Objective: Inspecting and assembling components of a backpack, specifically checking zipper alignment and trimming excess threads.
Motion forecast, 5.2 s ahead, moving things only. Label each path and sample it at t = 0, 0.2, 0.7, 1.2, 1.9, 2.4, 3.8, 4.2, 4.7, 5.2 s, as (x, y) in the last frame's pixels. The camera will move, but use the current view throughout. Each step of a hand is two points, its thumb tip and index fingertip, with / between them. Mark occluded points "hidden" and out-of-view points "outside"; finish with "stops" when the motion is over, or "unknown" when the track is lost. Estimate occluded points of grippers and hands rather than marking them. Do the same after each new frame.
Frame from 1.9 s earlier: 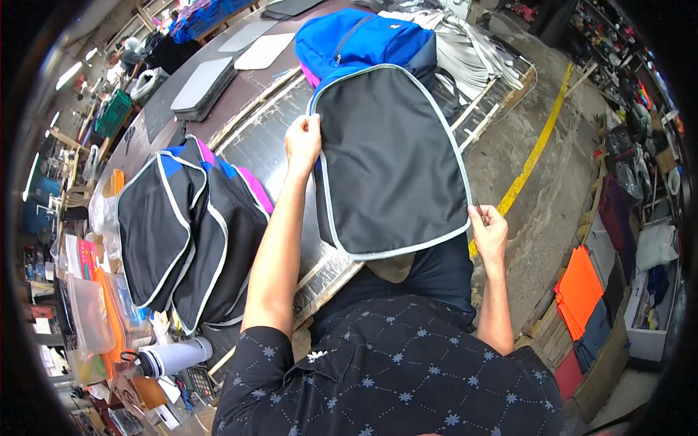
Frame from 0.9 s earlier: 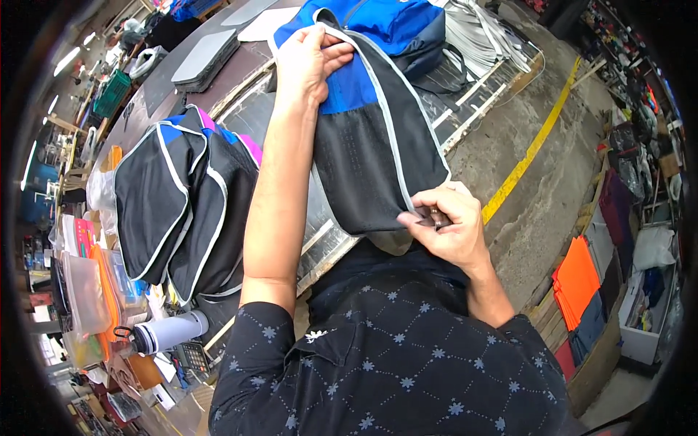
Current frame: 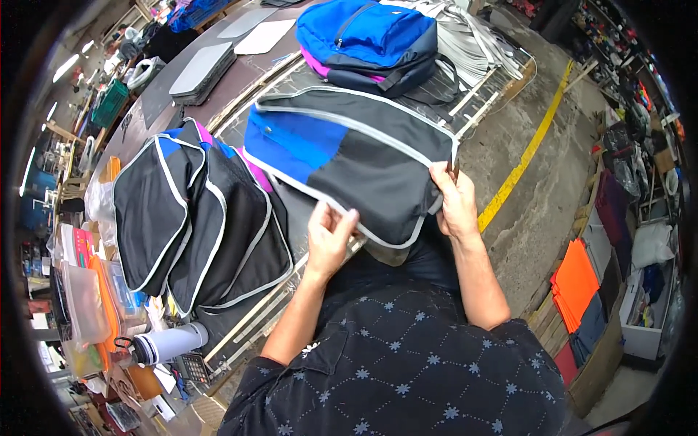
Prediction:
inside-out black backpack with gray trim: (351, 163) (344, 134) (335, 166) (343, 168) (356, 168) (354, 166) (383, 173) stops
small dark thread snips: (455, 172) (452, 144) (443, 178) (451, 180) (472, 171) (453, 161) (407, 162) (317, 181) (312, 182) (320, 172)
left hand: (345, 206)/(341, 205) (289, 136)/(280, 141) (292, 153)/(283, 144) (331, 204)/(314, 189) (280, 205)/(281, 203) (293, 199)/(295, 191) (310, 170)/(306, 168) (304, 186)/(302, 183) (308, 185)/(306, 183) (295, 194)/(297, 197)
right hand: (431, 164)/(425, 164) (446, 146)/(419, 150) (423, 177)/(400, 173) (426, 177)/(410, 171) (460, 165)/(453, 174) (442, 159)/(441, 160) (391, 168)/(397, 156) (320, 185)/(320, 172) (317, 184)/(317, 177) (327, 178)/(328, 165)

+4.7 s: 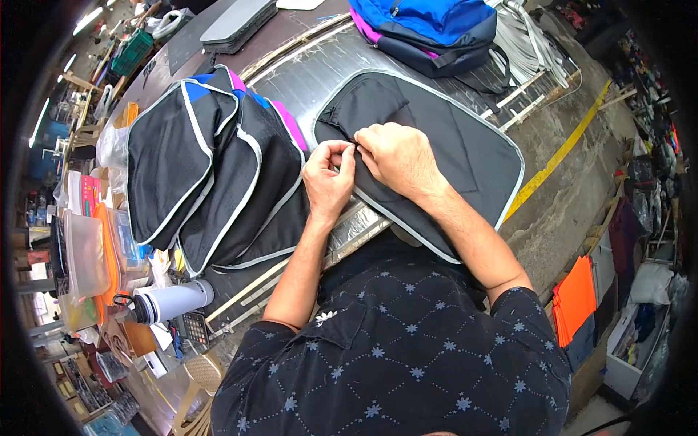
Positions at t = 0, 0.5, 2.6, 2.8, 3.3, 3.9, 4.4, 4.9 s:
inside-out black backpack with gray trim: (442, 150) (442, 150) (421, 98) (426, 101) (432, 99) (440, 103) stops
small dark thread snips: (358, 146) (369, 137) (431, 192) (438, 190) (459, 187) (449, 203) (441, 201) (440, 201)
left hand: (350, 148)/(347, 146) (336, 155)/(337, 159) (370, 175)/(366, 171) (383, 180)/(374, 171) (407, 177)/(409, 166) (413, 177)/(411, 177) (414, 182)/(410, 182) (414, 180)/(407, 184)
right hand: (362, 149)/(364, 141) (375, 144)/(379, 131) (409, 188)/(416, 192) (407, 186)/(409, 193) (431, 177)/(430, 188) (435, 191)/(440, 193) (433, 198)/(439, 194) (435, 201)/(444, 196)

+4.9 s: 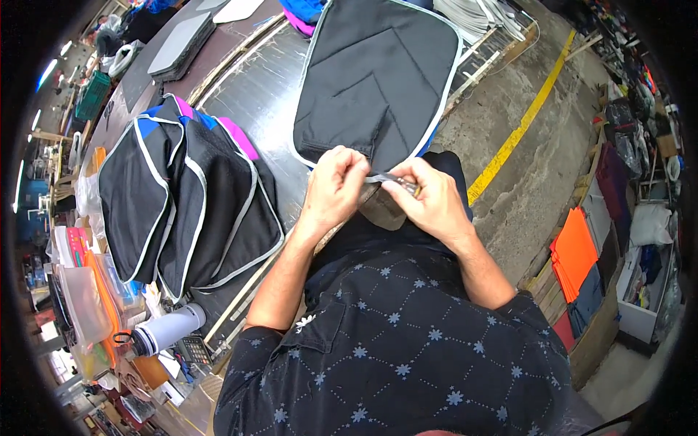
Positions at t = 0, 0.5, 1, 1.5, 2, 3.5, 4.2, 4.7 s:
small dark thread snips: (397, 182) (432, 157) (431, 160) (428, 175) (419, 179) (426, 172) (416, 185) (428, 177)
left hand: (365, 166)/(359, 171) (397, 154)/(397, 146) (399, 160)/(398, 156) (392, 164)/(390, 162) (396, 169)/(393, 166) (392, 176)/(392, 174) (397, 179)/(395, 176) (393, 185)/(392, 183)
right hand: (392, 182)/(401, 176) (413, 155)/(413, 161) (413, 158)/(411, 161) (420, 175)/(427, 163) (411, 179)/(420, 171) (411, 169)/(413, 173) (409, 184)/(420, 183) (408, 178)/(412, 182)

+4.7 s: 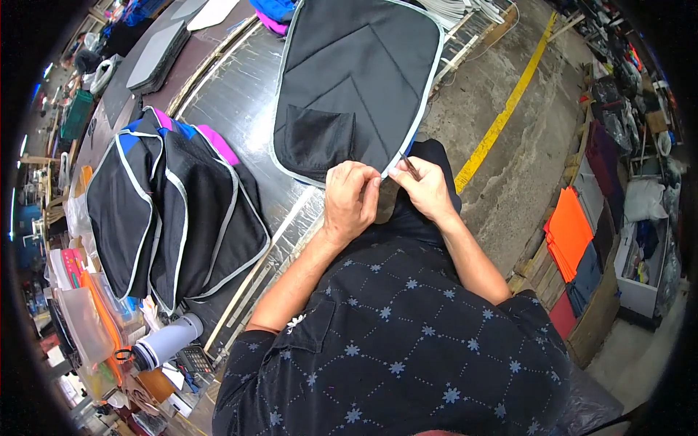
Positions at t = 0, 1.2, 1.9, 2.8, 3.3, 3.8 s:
inside-out black backpack with gray trim: (354, 89) (337, 92) (335, 100) (336, 107) (332, 105) (330, 110)
small dark thread snips: (411, 168) (401, 129) (397, 149) (395, 168) (429, 103) (428, 125)
left hand: (374, 178)/(373, 176) (357, 164)/(360, 149) (365, 145)/(365, 149) (371, 157)/(369, 157) (366, 178)/(376, 162) (394, 130)/(390, 120)
right hand: (391, 170)/(395, 174) (384, 129)/(384, 138) (383, 146)/(382, 148) (389, 165)/(396, 159) (413, 101)/(413, 105) (409, 119)/(406, 127)

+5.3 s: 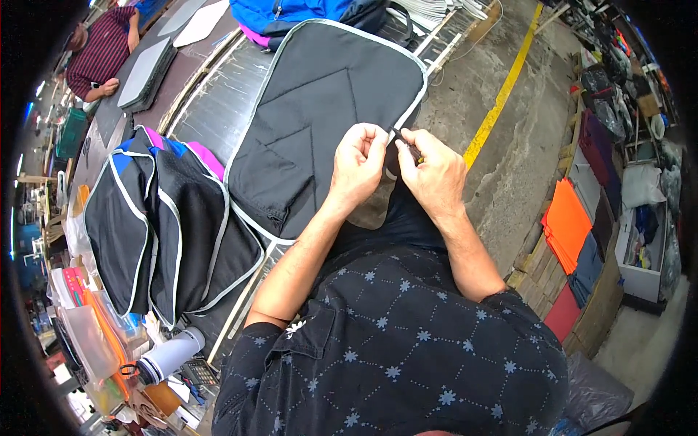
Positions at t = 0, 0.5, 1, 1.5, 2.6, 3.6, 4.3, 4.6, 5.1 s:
inside-out black backpack with gray trim: (320, 122) (320, 123) (319, 124) (320, 122) (322, 124) (323, 124) (325, 123) (325, 80) (299, 99)
small dark thread snips: (409, 147) (401, 154) (421, 141) (425, 129) (414, 151) (433, 134) (433, 69) (450, 61) (383, 146)
left hand: (383, 136)/(383, 138) (379, 135)/(380, 138) (373, 138)/(373, 139) (396, 133)/(393, 123) (383, 130)/(386, 136) (367, 143)/(371, 154) (351, 195)/(372, 168) (285, 148)/(298, 138) (325, 178)/(329, 188)
right hand: (400, 144)/(406, 133) (395, 155)/(402, 144) (404, 140)/(414, 128) (405, 123)/(404, 129) (405, 148)/(412, 136) (414, 129)/(416, 125) (416, 67)/(423, 72) (419, 61)/(415, 63) (361, 146)/(360, 153)

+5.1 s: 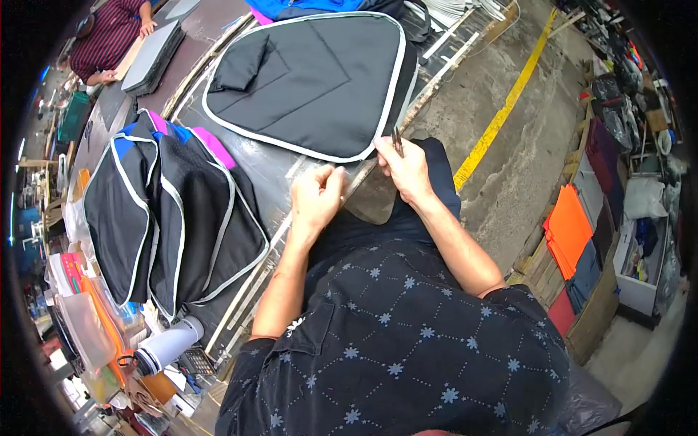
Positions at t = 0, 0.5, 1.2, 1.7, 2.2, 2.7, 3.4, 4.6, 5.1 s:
inside-out black backpack with gray trim: (314, 87) (314, 100) (313, 103) (311, 106) (311, 106) (304, 100) (367, 136) (367, 136) (379, 124)
small dark thread snips: (397, 142) (392, 143) (394, 159) (418, 157) (444, 149) (367, 174) (488, 190) hidden hidden
left hand: (336, 170)/(339, 180) (326, 160)/(336, 164) (312, 173)/(318, 175) (309, 186)/(308, 203) (357, 204)/(348, 212) (375, 269)/(361, 265) (270, 148)/(255, 127) (244, 116)/(257, 112) (245, 119)/(260, 108)
right hand: (374, 140)/(373, 147) (374, 139)/(378, 156) (374, 159)/(377, 169) (396, 152)/(398, 160) (421, 141)/(423, 152) (360, 174)/(343, 145) (473, 197)/(462, 178) (488, 167)/(479, 150) (288, 138)/(283, 124)

